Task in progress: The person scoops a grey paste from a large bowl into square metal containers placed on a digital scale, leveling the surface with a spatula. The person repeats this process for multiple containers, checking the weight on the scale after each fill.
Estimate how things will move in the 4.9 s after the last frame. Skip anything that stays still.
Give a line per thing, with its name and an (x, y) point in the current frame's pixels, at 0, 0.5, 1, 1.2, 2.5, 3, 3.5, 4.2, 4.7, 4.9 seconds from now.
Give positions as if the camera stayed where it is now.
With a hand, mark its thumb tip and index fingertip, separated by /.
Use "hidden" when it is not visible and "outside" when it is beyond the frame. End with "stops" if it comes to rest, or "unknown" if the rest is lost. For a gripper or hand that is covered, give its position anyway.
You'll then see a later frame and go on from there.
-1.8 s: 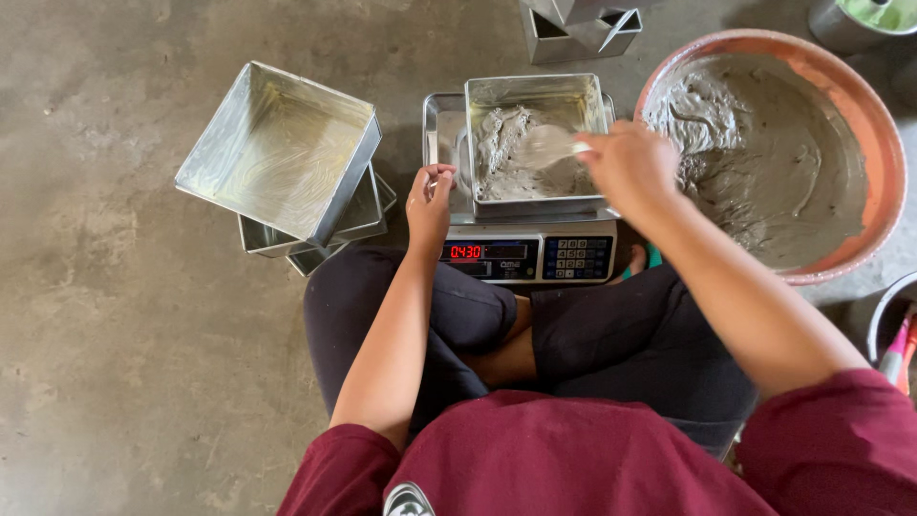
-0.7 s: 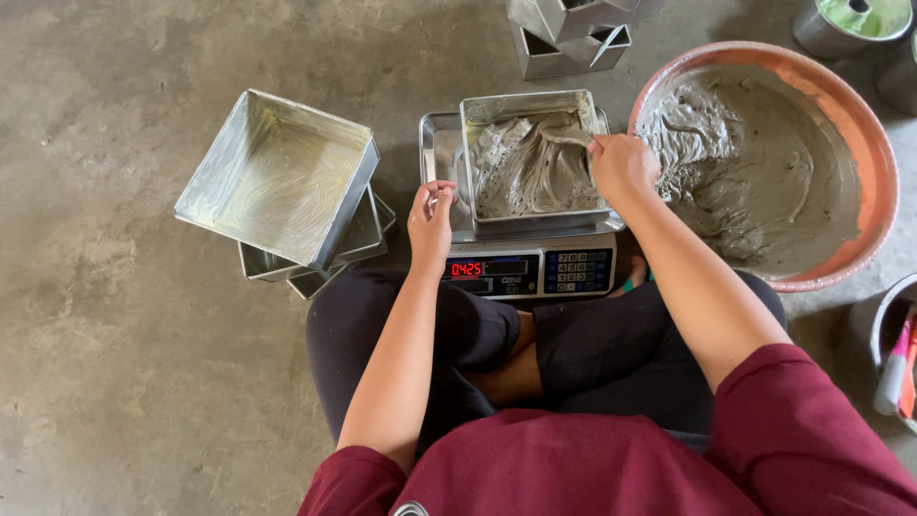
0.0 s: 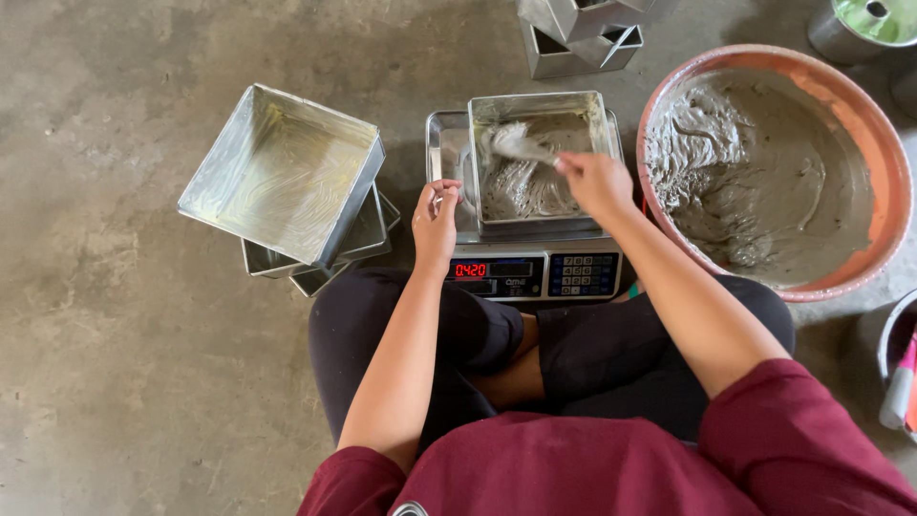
white plastic paddle spatula: (542, 155) (533, 143) (526, 142) (525, 129) (560, 187) (522, 131) (562, 188) (579, 194) (560, 164) (579, 193)
right hand: (562, 170)/(560, 164) (550, 151)/(543, 134) (538, 144)/(539, 132) (543, 146)/(544, 136) (581, 193)/(570, 174) (534, 136)/(530, 120) (580, 192)/(568, 178) (604, 197)/(593, 187) (580, 172)/(577, 160) (605, 199)/(594, 185)

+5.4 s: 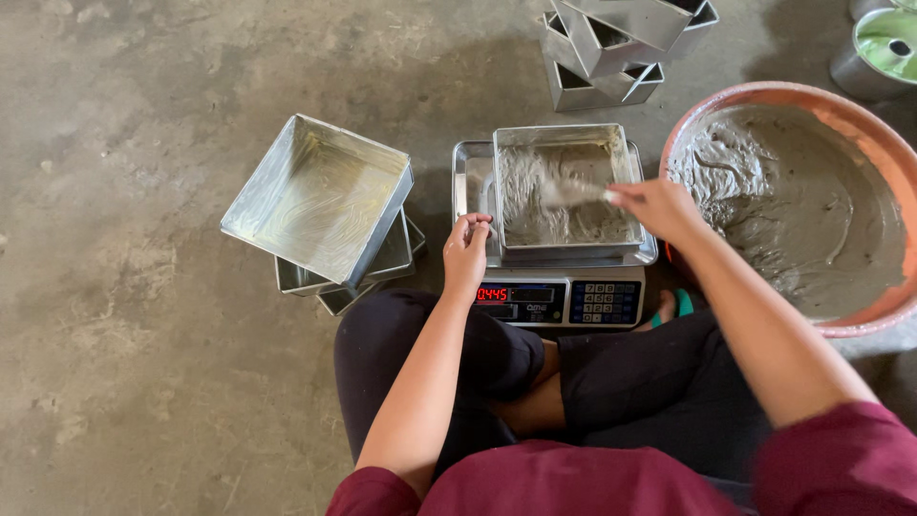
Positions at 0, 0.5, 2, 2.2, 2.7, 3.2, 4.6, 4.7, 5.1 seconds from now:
white plastic paddle spatula: (593, 193) (593, 159) (607, 168) (620, 207) (627, 222) (626, 211) (750, 250) (735, 270) (745, 201)
square metal tin: (565, 191) (565, 191) (565, 191) (565, 191) (565, 191) (565, 191) (565, 191) (565, 191) (550, 177)
left hand: (485, 225)/(489, 221) (477, 225)/(479, 221) (481, 225)/(485, 220) (484, 223)/(489, 219) (485, 219)/(489, 215) (481, 221)/(485, 217) (471, 223)/(474, 221) (482, 219)/(479, 219) (482, 185)/(472, 184)
right hand: (615, 204)/(614, 193) (608, 165)/(605, 154) (620, 179)/(621, 173) (635, 221)/(638, 212) (641, 211)/(664, 203) (647, 204)/(658, 200) (771, 257)/(751, 250) (759, 268)/(737, 264) (771, 221)/(764, 202)

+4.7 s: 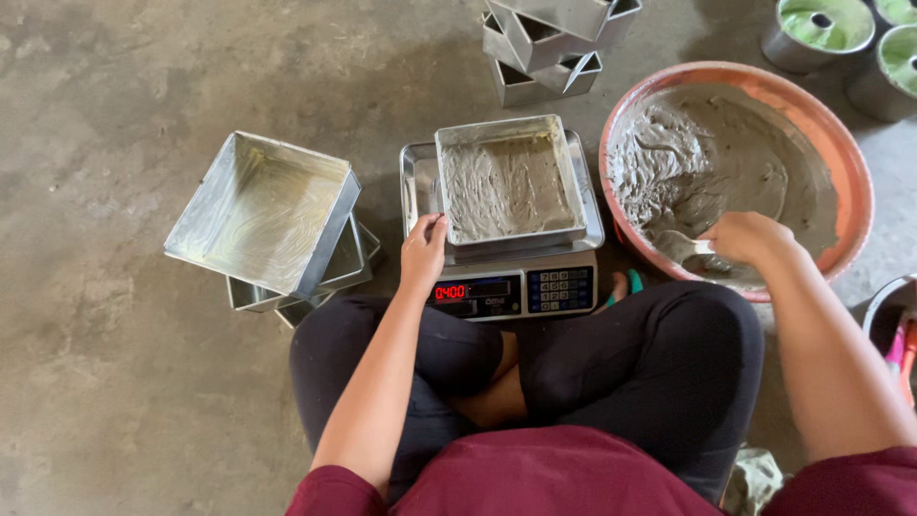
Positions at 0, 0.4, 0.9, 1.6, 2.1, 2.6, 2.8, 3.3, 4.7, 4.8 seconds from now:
white plastic paddle spatula: (693, 247) (693, 179) (683, 176) (641, 153) (462, 157) (584, 114) (607, 142) (613, 145) (700, 206) (763, 207)
square metal tin: (507, 183) (499, 173) (402, 75) (427, 73) stops
square metal tin: (264, 214) (264, 214) (264, 214) (264, 214) (274, 210) (461, 164) (506, 176) (508, 184) stops
left hand: (442, 220)/(440, 219) (439, 186)/(430, 186) (362, 76)/(359, 92) (361, 162)/(342, 130) (282, 265)/(266, 275) (407, 199)/(396, 193) (450, 197)/(440, 190) (455, 199)/(429, 187) (432, 220)/(429, 201) (396, 205)/(391, 189)
right hand: (715, 242)/(695, 241) (718, 195)/(711, 178) (702, 197)/(698, 179) (651, 186)/(640, 187) (476, 185)/(467, 189) (585, 152)/(575, 144) (605, 172)/(597, 164) (615, 180)/(611, 174) (721, 230)/(722, 209) (773, 224)/(765, 211)

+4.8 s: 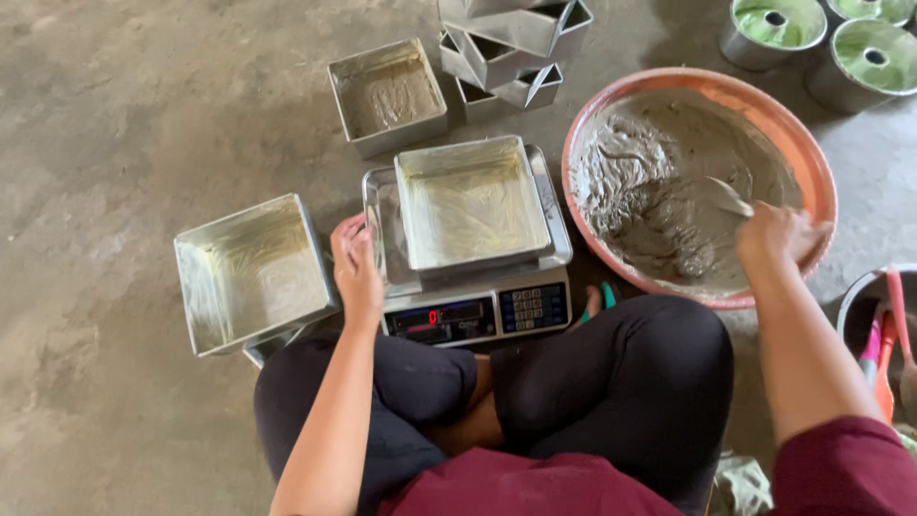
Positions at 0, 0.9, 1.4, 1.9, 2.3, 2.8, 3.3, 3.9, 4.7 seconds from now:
white plastic paddle spatula: (736, 205) (710, 210) (650, 200) (679, 243) (635, 220) (525, 182) (686, 172) (638, 257) (493, 208)
left hand: (364, 232)/(359, 215) (377, 242)/(393, 230) (381, 239)/(396, 229) unknown
right hand: (747, 221)/(739, 209) (725, 216)/(726, 223) (660, 224)/(656, 213) (696, 244)/(689, 238) (640, 224)/(630, 226) (559, 212)/(542, 200) (682, 206)/(674, 192) (650, 266)/(639, 256) (531, 224)/(514, 209)

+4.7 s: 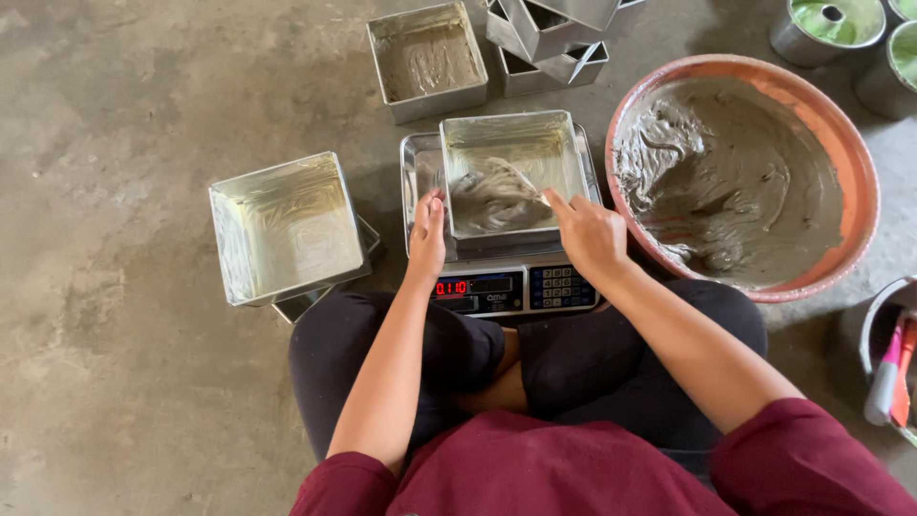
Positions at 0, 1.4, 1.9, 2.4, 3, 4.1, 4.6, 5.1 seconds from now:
white plastic paddle spatula: (526, 185) (670, 182) (530, 177) (735, 162) (657, 237) (711, 246) (676, 185) (540, 183)
left hand: (433, 202)/(438, 190) (422, 212)/(425, 197) (435, 207)/(434, 192) (436, 209)/(429, 195) (412, 215)/(403, 201) (416, 213)/(403, 200) (419, 213)/(407, 201) (429, 208)/(419, 194)
right hand: (563, 204)/(547, 187) (679, 200)/(668, 191) (564, 197)/(555, 180) (739, 190)/(731, 177) (695, 237)/(677, 238) (725, 241)/(721, 237) (680, 202)/(672, 196) (584, 190)/(576, 180)

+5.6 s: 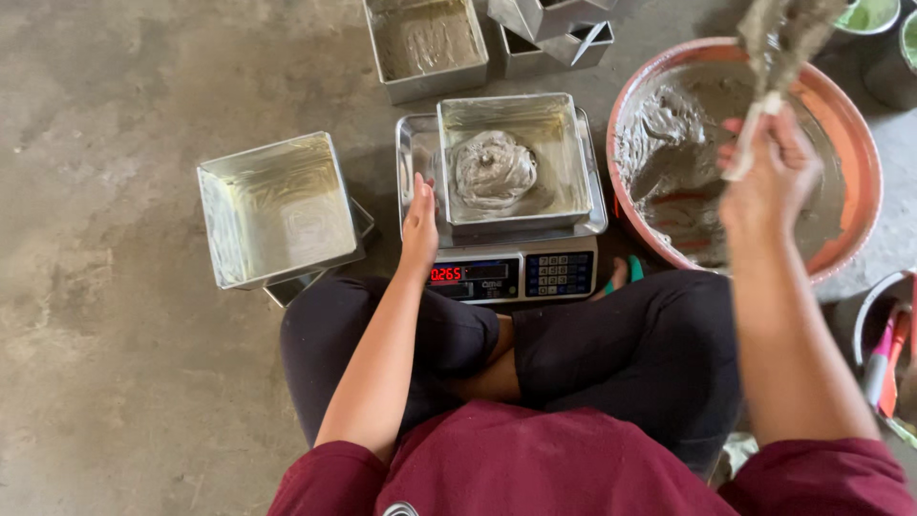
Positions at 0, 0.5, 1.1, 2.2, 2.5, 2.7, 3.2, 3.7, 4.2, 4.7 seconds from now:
white plastic paddle spatula: (771, 83) (709, 252) (651, 196) (790, 116) (699, 222) (693, 224) (663, 192) (647, 114) (526, 141) (740, 219)
right hand: (762, 119)/(758, 107) (727, 249)/(724, 248) (667, 206)/(652, 210) (792, 152)/(790, 125) (724, 236)/(719, 233) (719, 235)/(707, 231) (693, 203)/(669, 195) (655, 161)/(649, 141) (551, 166)/(543, 160) (761, 220)/(765, 218)

